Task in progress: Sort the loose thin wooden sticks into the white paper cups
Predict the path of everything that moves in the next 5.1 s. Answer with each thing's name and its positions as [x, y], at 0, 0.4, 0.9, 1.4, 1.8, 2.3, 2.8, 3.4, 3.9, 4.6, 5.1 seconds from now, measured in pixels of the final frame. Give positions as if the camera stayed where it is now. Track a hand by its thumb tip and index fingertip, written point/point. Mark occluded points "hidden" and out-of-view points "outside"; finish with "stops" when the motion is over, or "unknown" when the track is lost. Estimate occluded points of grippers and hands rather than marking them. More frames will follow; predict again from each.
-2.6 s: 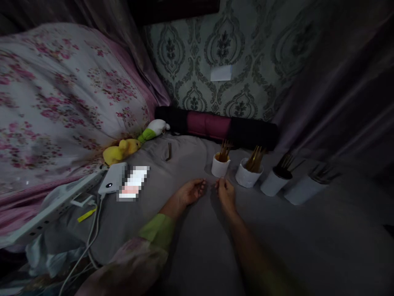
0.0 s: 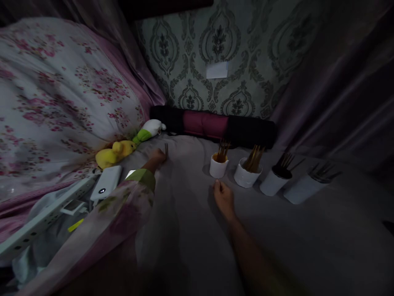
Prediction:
thin golden wooden stick: [165, 150] [165, 150] [165, 150] [165, 150] [165, 150] [166, 150] [166, 150] [166, 150] [170, 153] [177, 159] [187, 166]

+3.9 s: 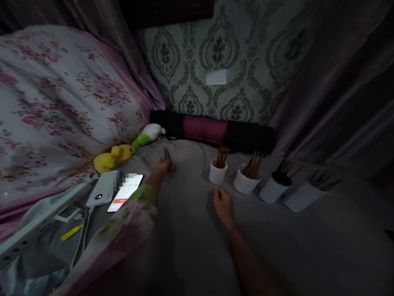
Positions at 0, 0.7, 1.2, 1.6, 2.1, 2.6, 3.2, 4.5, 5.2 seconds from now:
thin golden wooden stick: [169, 158] [176, 164] [186, 172] [192, 177] [198, 179] [203, 176] [209, 172] [219, 181] [220, 180]
right hand: [215, 187]/[211, 194] [215, 187]/[211, 195] [215, 187]/[211, 195] [215, 187]/[212, 196] [216, 186]/[211, 194] [216, 186]/[211, 192] [216, 184]/[210, 188] [217, 183]/[213, 185] [216, 184]/[213, 185]

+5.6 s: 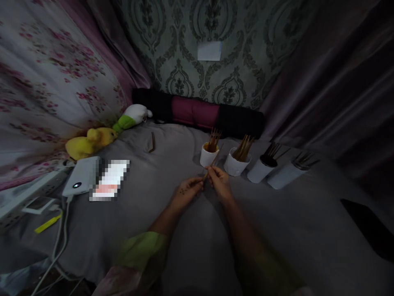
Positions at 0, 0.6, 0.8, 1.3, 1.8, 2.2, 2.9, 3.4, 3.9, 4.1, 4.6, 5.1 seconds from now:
thin golden wooden stick: [212, 164] [215, 163] [215, 166] [217, 166] [218, 166] [218, 166] [219, 165] [221, 159] [232, 139] [232, 135] [226, 137] [220, 139]
right hand: [209, 167]/[205, 169] [211, 167]/[207, 169] [212, 168]/[208, 169] [215, 166]/[210, 168] [225, 153]/[220, 158] [230, 145]/[227, 151] [232, 141]/[230, 148] [238, 130]/[237, 139] [255, 113]/[252, 120] [256, 110]/[251, 117] [243, 115]/[238, 119] [232, 123]/[228, 127]

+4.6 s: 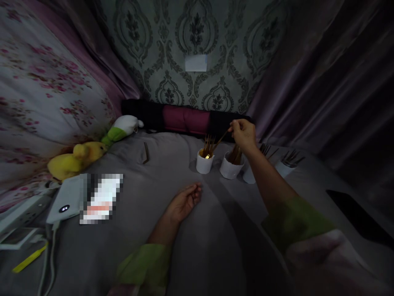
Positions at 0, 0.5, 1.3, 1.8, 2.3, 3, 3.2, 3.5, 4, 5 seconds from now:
thin golden wooden stick: [219, 142] [214, 145] [212, 148] [212, 148] [212, 149] hidden hidden hidden hidden hidden
left hand: [197, 186]/[200, 185] [197, 186]/[200, 185] [197, 186]/[200, 185] [197, 186]/[200, 185] [197, 186]/[199, 184] [197, 186]/[199, 185] [196, 186]/[199, 185] [196, 186]/[199, 185] [195, 185]/[198, 183] [192, 183]/[193, 181]
right hand: [233, 121]/[229, 125] [224, 129]/[220, 132] [220, 136]/[216, 139] [219, 136]/[216, 140] [219, 137]/[216, 140] [222, 143]/[218, 145] [222, 148]/[217, 150] [220, 156]/[215, 159] [208, 172]/[203, 176] [206, 175]/[202, 181]

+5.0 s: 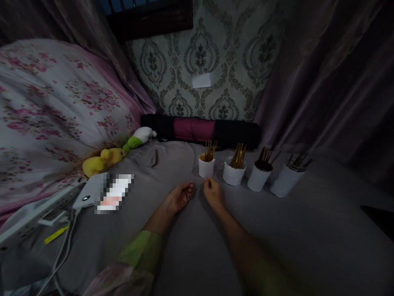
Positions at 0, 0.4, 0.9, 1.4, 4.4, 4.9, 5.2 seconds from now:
left hand: [191, 185]/[192, 183] [188, 180]/[188, 179] [177, 171]/[177, 173] [173, 165]/[172, 167] [157, 163]/[157, 163] unknown

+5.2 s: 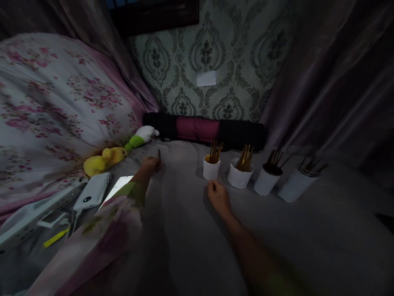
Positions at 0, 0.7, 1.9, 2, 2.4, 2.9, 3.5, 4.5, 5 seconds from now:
thin golden wooden stick: [159, 157] [167, 161] [186, 174] [185, 175] [184, 169] [190, 165] [202, 167] [209, 180] [210, 180]
left hand: [162, 158]/[163, 162] [168, 164]/[171, 162] [193, 181]/[194, 179] [193, 182]/[194, 179] [195, 183]/[196, 180] [197, 186]/[199, 182] [199, 191]/[205, 184] [200, 195]/[207, 190] [199, 194]/[206, 190]
right hand: [210, 182]/[207, 188] [210, 182]/[207, 188] [209, 182]/[207, 189] [209, 182]/[206, 189] [209, 181]/[206, 187] [208, 180]/[205, 185] [212, 177]/[207, 180] stops

